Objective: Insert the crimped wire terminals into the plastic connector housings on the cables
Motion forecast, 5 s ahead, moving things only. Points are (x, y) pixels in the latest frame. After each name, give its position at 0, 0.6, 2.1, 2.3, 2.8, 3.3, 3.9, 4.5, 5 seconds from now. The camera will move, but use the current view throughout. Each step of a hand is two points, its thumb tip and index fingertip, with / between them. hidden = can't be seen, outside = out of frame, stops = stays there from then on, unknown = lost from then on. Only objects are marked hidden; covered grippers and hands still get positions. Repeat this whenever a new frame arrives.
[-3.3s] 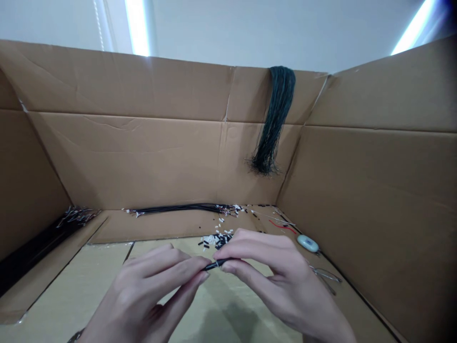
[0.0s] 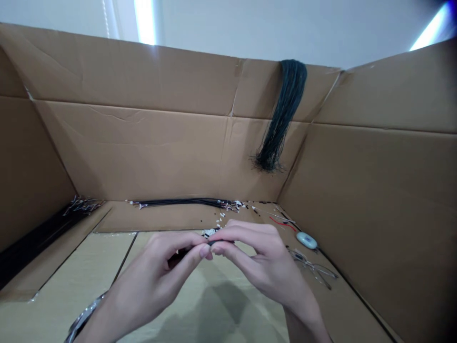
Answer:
black cable with crimped wires: (183, 253) (183, 285) (170, 285) (168, 293) (171, 295) (171, 300) (171, 304) (176, 300) (178, 303)
short black sleeve: (212, 243) hidden hidden hidden (231, 232) (227, 239) (226, 242) (228, 247) (230, 251)
left hand: (205, 247)/(208, 261) (218, 239)/(210, 262) (218, 222)/(214, 237) (222, 232)/(215, 250) (217, 232)/(209, 251) (218, 238)/(210, 259) (222, 241)/(213, 262) (222, 244)/(211, 270) (228, 250)/(219, 278)
right hand: (212, 244)/(206, 246) (227, 215)/(230, 236) (231, 231)/(217, 220) (229, 235)/(217, 232) (233, 235)/(225, 227) (231, 243)/(220, 236) (233, 244)/(223, 240) (238, 249)/(224, 243) (239, 254)/(222, 251)

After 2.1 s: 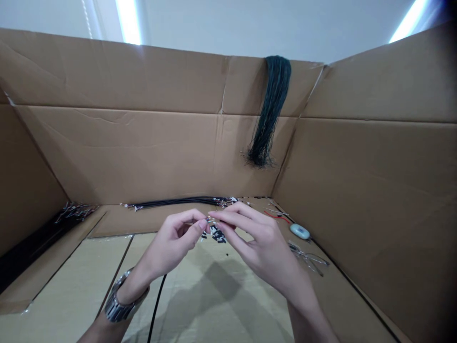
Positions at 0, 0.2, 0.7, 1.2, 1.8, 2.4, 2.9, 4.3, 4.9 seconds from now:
black cable with crimped wires: (163, 283) (160, 290) (162, 292) (162, 297) (162, 301) (168, 296) (170, 300) (203, 251) (169, 294)
short black sleeve: hidden hidden (220, 228) (216, 235) (215, 237) (216, 242) (219, 246) (212, 247) (219, 253)
left hand: (209, 219)/(207, 233) (213, 228)/(207, 246) (207, 228)/(201, 247) (208, 234)/(202, 255) (211, 237)/(205, 258) (212, 239)/(203, 266) (218, 245)/(211, 273) (207, 255)/(213, 259) (221, 234)/(215, 251)
right hand: (221, 226)/(207, 217) (219, 230)/(208, 228) (223, 231)/(214, 223) (220, 238)/(209, 232) (223, 239)/(212, 236) (227, 244)/(212, 238) (228, 248)/(211, 246) (217, 244)/(209, 248) (216, 224)/(226, 248)

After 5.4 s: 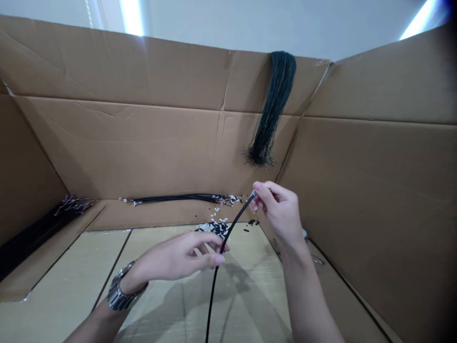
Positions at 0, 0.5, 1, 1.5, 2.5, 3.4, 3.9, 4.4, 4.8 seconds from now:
black cable with crimped wires: (216, 272) (239, 265) (305, 279) (335, 284) (259, 263) (250, 258) (249, 318) (245, 329) (250, 337)
short black sleeve: (221, 253) (237, 277) (310, 315) (355, 325) hidden hidden hidden hidden hidden
white plastic connector housing: hidden hidden hidden hidden (220, 237) (233, 258) (240, 270) (236, 273) (235, 279)
left hand: (228, 260)/(229, 259) (244, 256)/(242, 269) (214, 255)/(214, 256) (203, 236)/(202, 230) (216, 231)/(227, 224) (206, 224)/(212, 231) (242, 269)/(238, 277) (242, 270)/(240, 281) (241, 278)/(240, 290)
right hand: (253, 182)/(256, 203) (239, 195)/(241, 203) (329, 184)/(326, 193) (318, 192)/(316, 201) (230, 248)/(218, 246) (211, 249)/(200, 225) (223, 224)/(203, 227) (232, 222)/(232, 233) (235, 223)/(238, 232)

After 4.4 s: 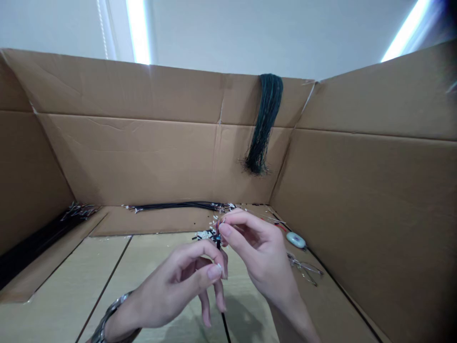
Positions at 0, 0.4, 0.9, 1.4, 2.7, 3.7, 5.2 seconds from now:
black cable with crimped wires: (224, 316) (227, 323) (224, 288) (216, 302) (223, 298) (231, 272) (239, 265)
white plastic connector housing: (220, 270) (219, 275) (210, 309) (191, 324) (199, 271) (200, 247) (202, 247)
left hand: (224, 266)/(224, 278) (223, 273)/(223, 286) (213, 310)/(203, 318) (191, 323)/(176, 335) (193, 265)/(195, 282) (199, 246)/(191, 264) (201, 247)/(207, 245)
right hand: (218, 224)/(218, 234) (221, 225)/(224, 233) (213, 254)/(203, 252) (213, 268)/(209, 268) (213, 230)/(212, 238) (218, 263)/(207, 265) (213, 249)/(218, 262)

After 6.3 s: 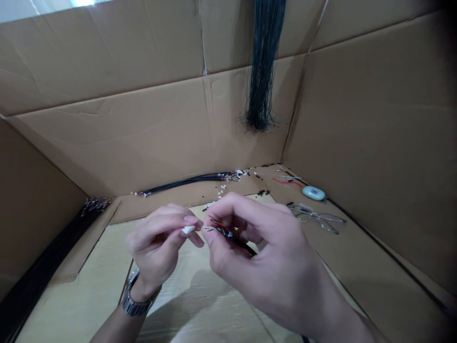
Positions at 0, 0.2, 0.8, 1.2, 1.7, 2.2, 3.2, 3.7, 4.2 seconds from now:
black cable with crimped wires: (246, 248) (245, 246) (244, 252) (274, 292) (222, 260) (214, 259) (216, 261) (216, 261) (225, 284)
white plastic connector housing: (189, 230) (189, 229) (193, 241) (192, 219) (183, 206) (177, 211) (176, 209) (176, 206) (173, 208)
left hand: (191, 226)/(197, 222) (192, 226)/(198, 221) (190, 237)/(196, 231) (196, 221)/(196, 223) (185, 206)/(182, 214) (184, 212)/(181, 196) (187, 204)/(190, 208) (188, 198)/(190, 206) (182, 203)/(184, 206)
right hand: (204, 237)/(206, 243) (204, 236)/(206, 243) (203, 243)/(205, 253) (195, 216)/(202, 223) (193, 198)/(201, 209) (184, 203)/(190, 214) (183, 204)/(194, 212) (182, 201)/(195, 210) (179, 208)/(189, 211)

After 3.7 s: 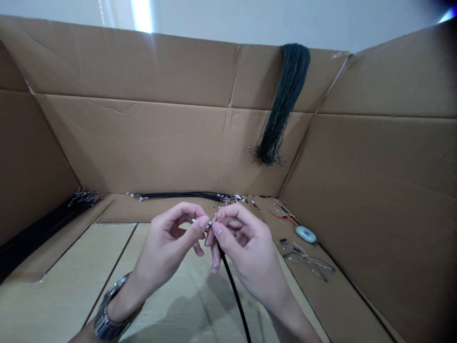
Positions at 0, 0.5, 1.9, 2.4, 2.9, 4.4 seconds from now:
black cable with crimped wires: (233, 286) (253, 312) (241, 298) (255, 326) (258, 331) outside
white plastic connector housing: (196, 221) (197, 223) (206, 225) (204, 231) (208, 264) (208, 280)
left hand: (210, 216)/(208, 224) (207, 220)/(207, 223) (197, 225)/(207, 220) (193, 233)/(204, 231) (206, 257)/(197, 285) (209, 277)/(194, 300)
right hand: (208, 219)/(215, 229) (209, 225)/(215, 229) (209, 225)/(211, 235) (215, 241)/(212, 242) (223, 260)/(214, 269) (229, 275)/(209, 286)

